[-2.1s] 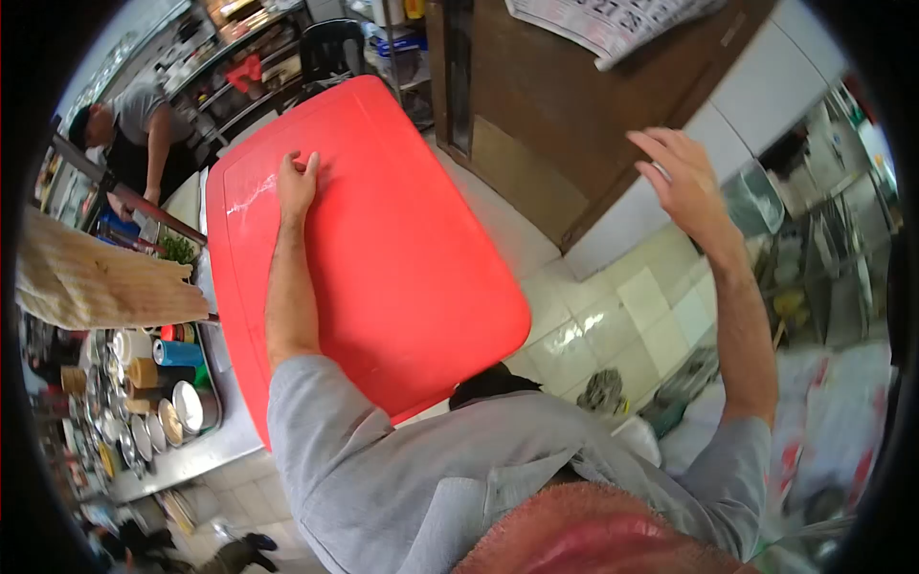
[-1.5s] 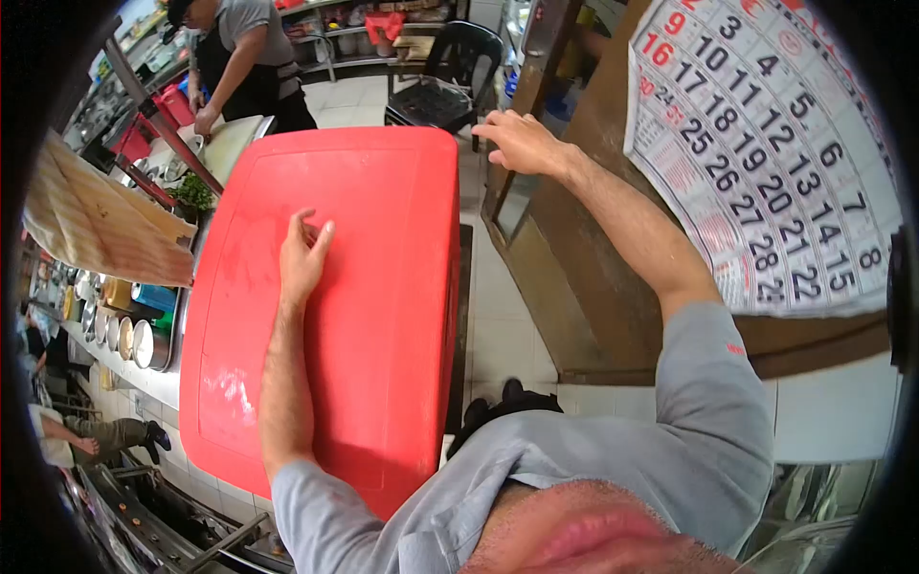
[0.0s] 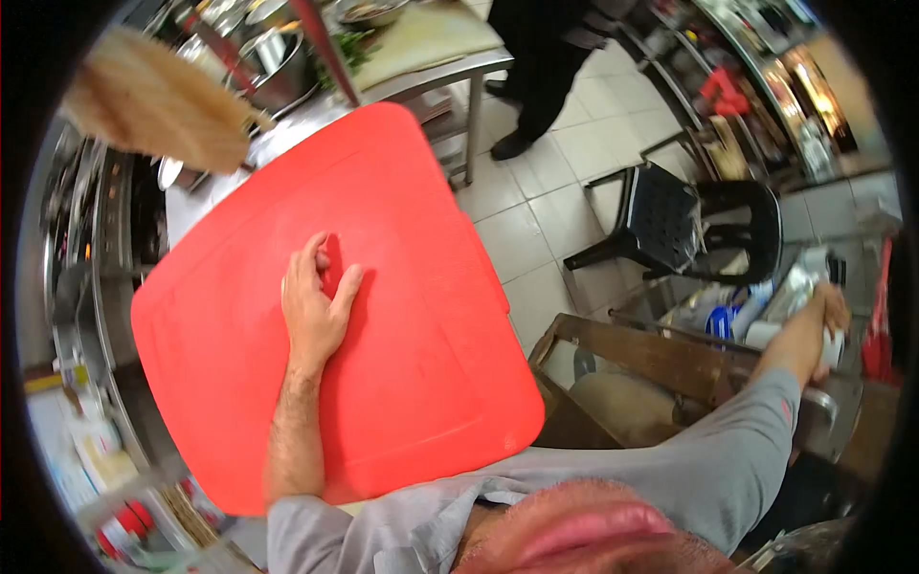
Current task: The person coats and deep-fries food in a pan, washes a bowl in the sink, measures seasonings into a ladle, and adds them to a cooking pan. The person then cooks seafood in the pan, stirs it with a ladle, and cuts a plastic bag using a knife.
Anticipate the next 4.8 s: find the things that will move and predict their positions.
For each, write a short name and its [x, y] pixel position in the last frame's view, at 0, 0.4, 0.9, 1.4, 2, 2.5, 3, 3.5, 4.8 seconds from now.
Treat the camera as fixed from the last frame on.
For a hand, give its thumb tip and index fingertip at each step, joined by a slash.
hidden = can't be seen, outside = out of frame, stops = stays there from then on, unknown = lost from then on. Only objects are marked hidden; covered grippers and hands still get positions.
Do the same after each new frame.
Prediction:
white roll of plastic bags: [783, 339] [785, 339] [754, 267] [645, 222] [168, 471] [160, 522] [186, 455] [270, 373] [137, 446]
clear plastic bag: hidden hidden hidden hidden hidden outside outside [473, 515] hidden
left hand: [355, 266]/[325, 232] [364, 264]/[328, 229] [358, 263]/[326, 229] [294, 305]/[273, 242] [136, 531]/[91, 513] unknown
right hand: [826, 284]/[839, 292] [829, 312]/[836, 318] [790, 270]/[804, 256] unknown

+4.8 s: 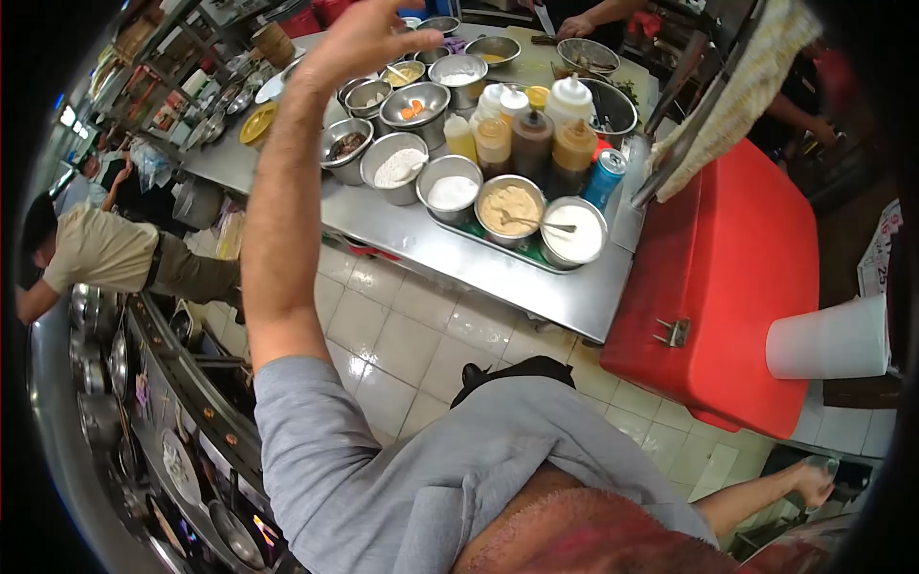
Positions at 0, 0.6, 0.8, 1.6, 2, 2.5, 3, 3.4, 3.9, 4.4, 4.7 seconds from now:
long knife with yellow handle: hidden [486, 99] [474, 86] [384, 4] [380, 51] [430, 46] outside [436, 21] [513, 234] [624, 521] [686, 544]
purple cloth: [434, 53] [434, 53] [434, 53] [434, 53] [434, 53] [445, 45] outside [456, 3] [428, 45] hidden hidden
left hand: [444, 33]/outside [487, 90]/[486, 91] [500, 95]/[503, 94] outside [354, 39]/[369, 26] [465, 51]/[461, 42] outside outside [448, 30]/[451, 24] [621, 90]/[649, 73] [862, 378]/[873, 336]
right hand: [827, 477]/[828, 479] [760, 306]/[770, 300] [703, 319]/[715, 313] [403, 28]/[379, 43] [403, 35]/[400, 36] [403, 69]/[425, 68] [444, 28]/[461, 8] [432, 56]/[439, 36] [409, 267]/[456, 278] [568, 496]/[593, 508] [652, 535]/[664, 538]

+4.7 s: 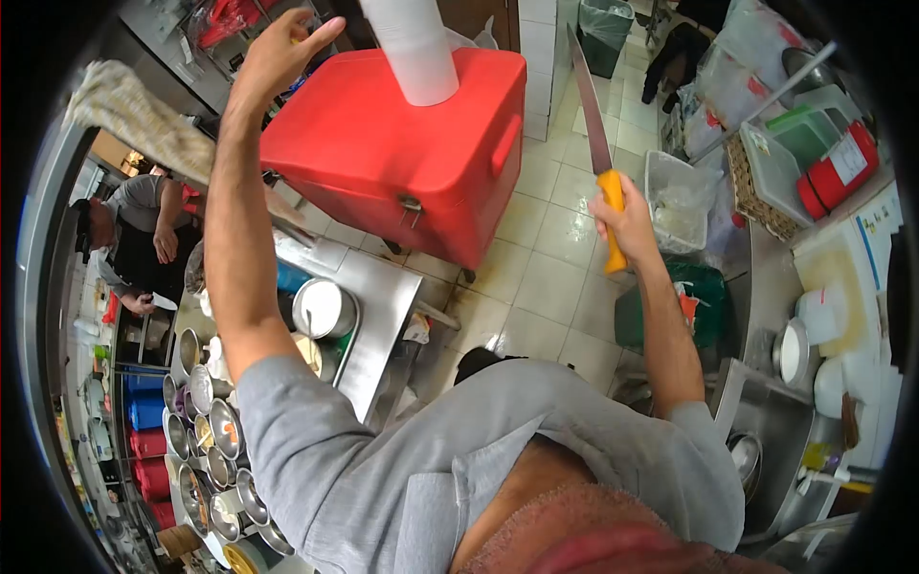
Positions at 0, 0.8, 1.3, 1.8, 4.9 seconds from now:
long knife with yellow handle: [599, 151] [498, 24] outside outside hidden
clear plastic bag: hidden [449, 53] outside outside hidden
left hand: [340, 23]/[320, 18] outside [462, 1]/outside outside unknown
right hand: [590, 196]/[595, 180] [488, 31]/[500, 18] outside [545, 0]/outside unknown

